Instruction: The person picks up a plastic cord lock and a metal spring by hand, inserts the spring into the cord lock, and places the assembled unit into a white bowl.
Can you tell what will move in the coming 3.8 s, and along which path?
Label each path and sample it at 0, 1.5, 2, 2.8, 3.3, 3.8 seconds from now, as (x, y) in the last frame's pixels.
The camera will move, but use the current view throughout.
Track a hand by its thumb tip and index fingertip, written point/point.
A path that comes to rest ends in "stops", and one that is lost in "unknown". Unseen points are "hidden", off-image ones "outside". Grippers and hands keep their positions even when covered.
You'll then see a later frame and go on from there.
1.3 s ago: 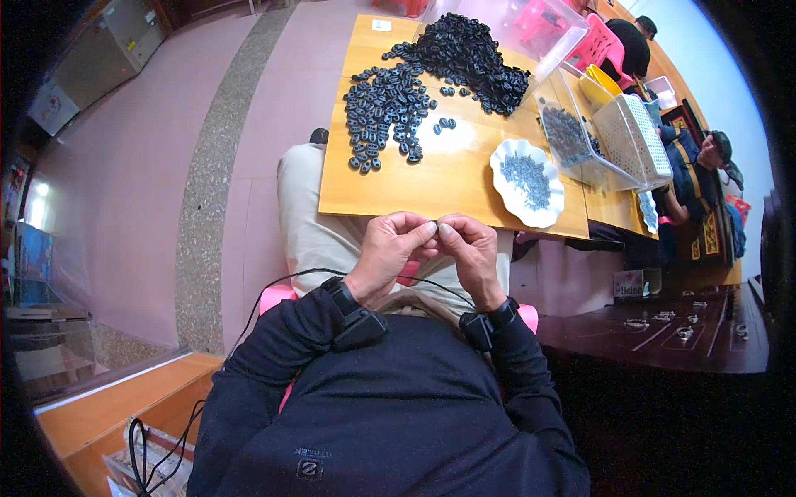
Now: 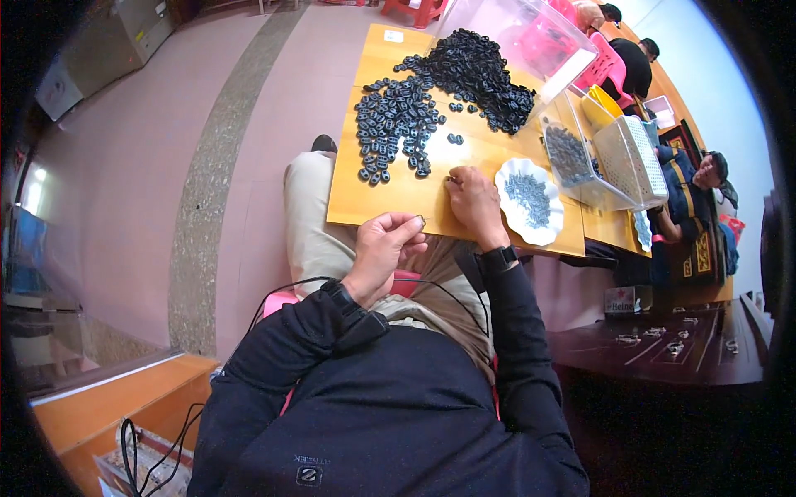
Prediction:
black oval cord lock body: (449, 180) (441, 221) (441, 220) (439, 221) (438, 222) (442, 226)
black cord lock plunger with spring: (422, 220) (424, 227) (426, 228) (433, 237) (433, 237) (428, 231)
left hand: (416, 220)/(417, 219) (416, 224)/(418, 220) (418, 226)/(421, 221) (427, 237)/(433, 229) (429, 238)/(434, 225) (421, 229)/(427, 225)
right hand: (452, 180)/(455, 178) (440, 228)/(435, 212) (441, 229)/(435, 213) (436, 230)/(434, 214) (434, 230)/(434, 213) (442, 234)/(437, 216)

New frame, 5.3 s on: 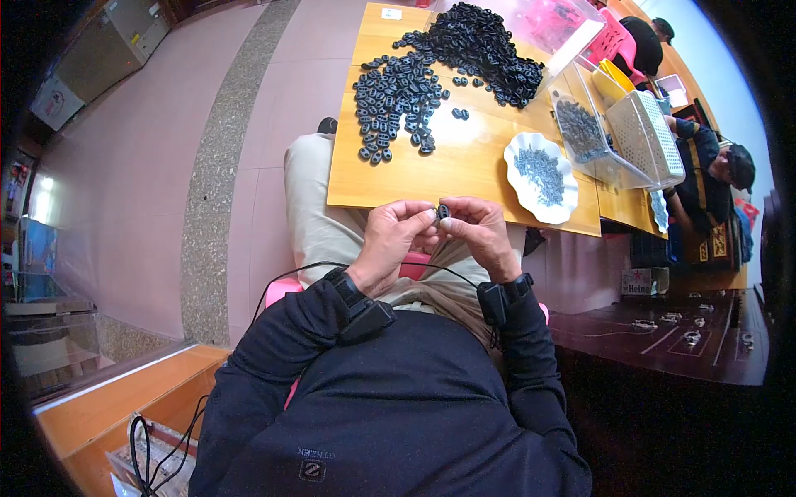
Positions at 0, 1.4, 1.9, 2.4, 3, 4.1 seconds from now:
black oval cord lock body: (443, 212) (444, 209) (434, 216) (431, 219) hidden (500, 196)
right hand: (446, 222)/(441, 203) (445, 221)/(439, 203) (435, 229)/(436, 210) (435, 229)/(435, 219) (435, 229)/(433, 216) (504, 202)/(505, 186)

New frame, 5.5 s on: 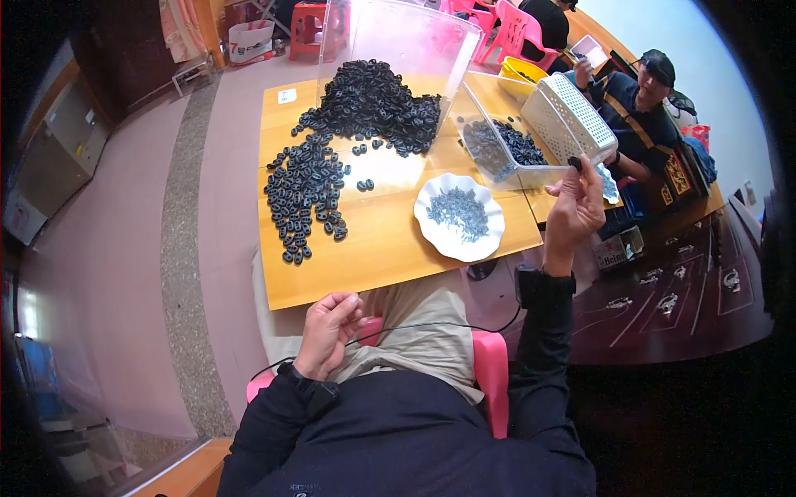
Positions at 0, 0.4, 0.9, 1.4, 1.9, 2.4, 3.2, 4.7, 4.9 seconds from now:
left hand: (352, 298)/(355, 299) (348, 296)/(351, 297) (348, 298)/(352, 299) (355, 296)/(359, 295) (357, 293)/(361, 293) (356, 292)/(360, 292) (353, 289)/(360, 288) (359, 290)/(371, 299) (362, 293)/(368, 295)
right hand: (571, 170)/(579, 156) (574, 166)/(586, 153) (552, 151)/(553, 147) (364, 231)/(362, 222) (349, 236)/(348, 230) (372, 233)/(370, 224) (366, 285)/(361, 282) (372, 297)/(370, 295) (374, 290)/(371, 286)

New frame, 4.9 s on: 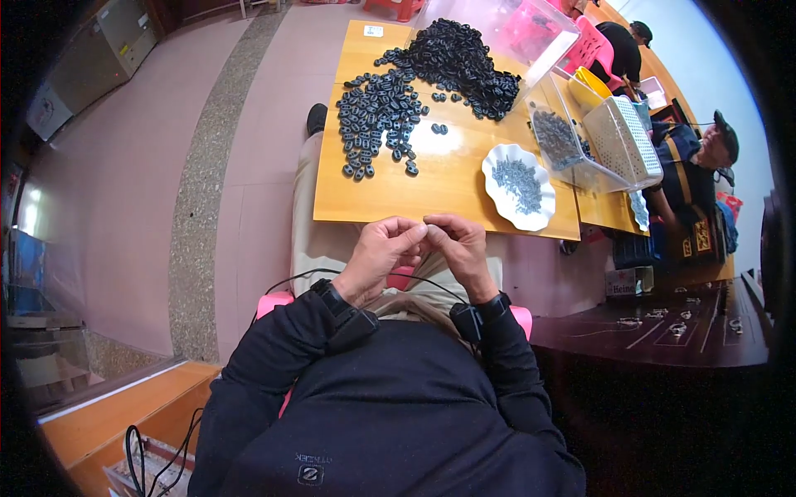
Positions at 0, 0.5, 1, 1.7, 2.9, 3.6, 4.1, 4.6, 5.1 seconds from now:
small metal spring: hidden hidden hidden hidden hidden (519, 188) (466, 225) hidden hidden
left hand: (419, 227)/(422, 231) (414, 222)/(417, 225) (411, 222)/(413, 222) (418, 231)/(417, 230) (419, 232)/(418, 230) (420, 236)/(420, 232) (430, 243)/(433, 239) (431, 240)/(438, 244) (432, 241)/(439, 247)
right hand: (428, 229)/(425, 224) (428, 230)/(422, 227) (505, 195)/(506, 189) (511, 189)/(512, 193) (516, 193)/(517, 192) (520, 190)/(517, 192) (471, 224)/(467, 224) (444, 241)/(441, 241) (446, 243)/(442, 245)

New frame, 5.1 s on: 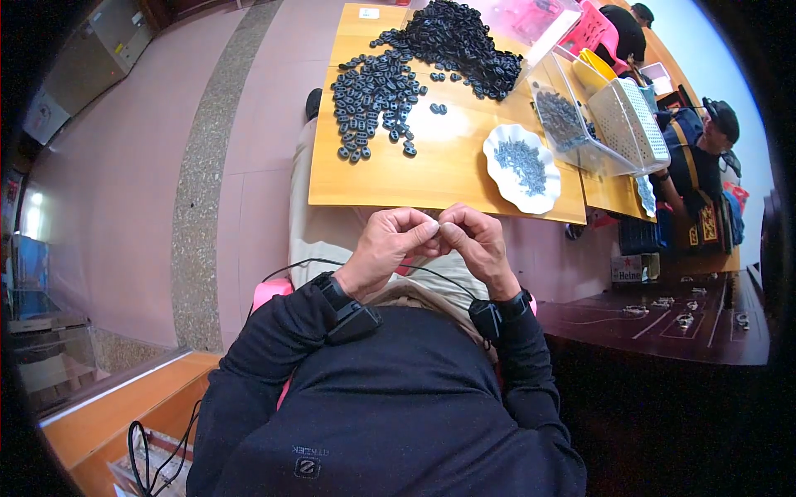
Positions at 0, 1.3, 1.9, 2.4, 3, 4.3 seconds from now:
left hand: (431, 224)/(438, 230) (427, 220)/(435, 225) (423, 221)/(426, 215) stops

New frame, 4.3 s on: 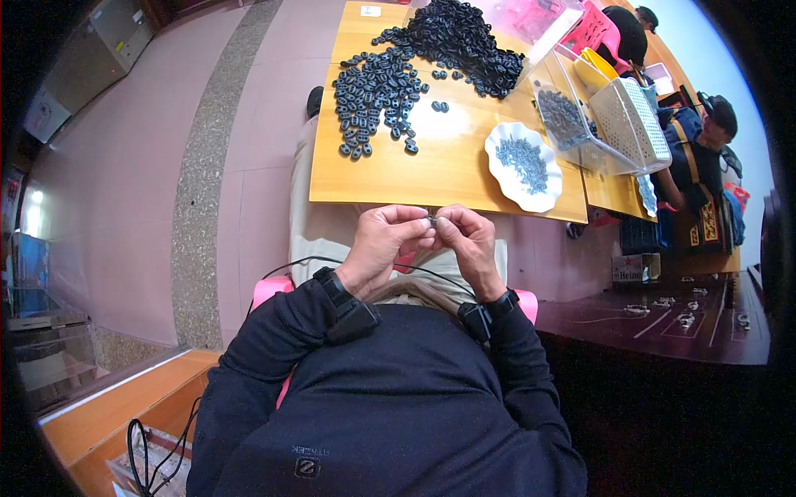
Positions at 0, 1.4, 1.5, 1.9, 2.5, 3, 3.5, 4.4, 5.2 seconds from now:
black oval cord lock body: (412, 148) (415, 151) (422, 149) (437, 177) (417, 201) (420, 210) (425, 203) stops
small black cord lock plunger: (432, 219) (405, 193) (406, 193) (407, 196) (409, 195) (410, 195) (412, 198) (416, 204) (422, 207)
left hand: (424, 221)/(426, 215) (400, 195)/(400, 189) stops
right hand: (441, 219)/(436, 223) (422, 154)/(426, 154) (427, 153)/(430, 152) (444, 181)/(437, 167) (426, 207)/(418, 194) (422, 218)/(417, 203) (429, 211)/(424, 194) stops

